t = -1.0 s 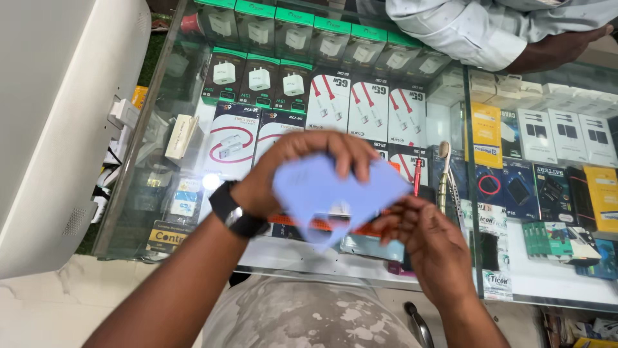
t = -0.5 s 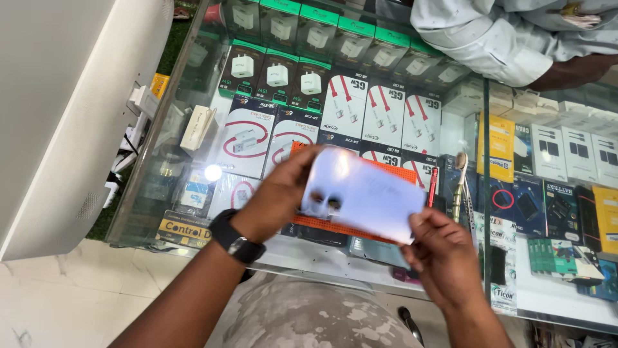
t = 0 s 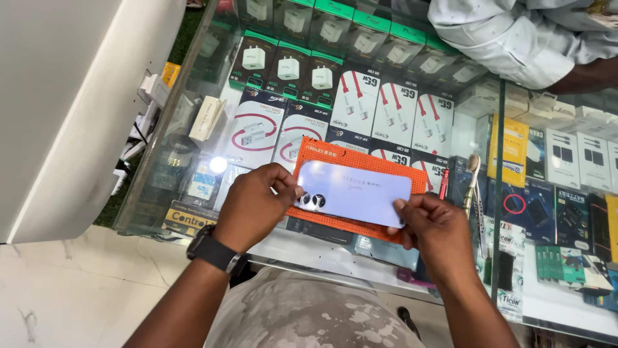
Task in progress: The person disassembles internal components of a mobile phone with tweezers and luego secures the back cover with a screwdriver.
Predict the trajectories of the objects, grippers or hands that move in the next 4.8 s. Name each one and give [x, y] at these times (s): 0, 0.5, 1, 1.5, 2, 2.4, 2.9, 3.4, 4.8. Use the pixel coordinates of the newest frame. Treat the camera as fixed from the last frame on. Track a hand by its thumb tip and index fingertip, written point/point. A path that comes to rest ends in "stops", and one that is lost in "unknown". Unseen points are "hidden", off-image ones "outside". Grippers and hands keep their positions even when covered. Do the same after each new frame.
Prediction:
left hand: [301, 189]/[294, 191] [307, 189]/[292, 193] [306, 188]/[292, 194] [304, 189]/[292, 194] [306, 190]/[296, 190] [303, 191]/[302, 176] [307, 194]/[313, 165] [307, 191]/[314, 162] [301, 202]/[306, 183]
right hand: [399, 205]/[400, 218] [402, 206]/[402, 217] [398, 206]/[403, 218] [394, 208]/[415, 218] [386, 229]/[401, 181] [388, 234]/[401, 186] [333, 225]/[336, 172] [372, 233]/[388, 181] [484, 219]/[494, 190]

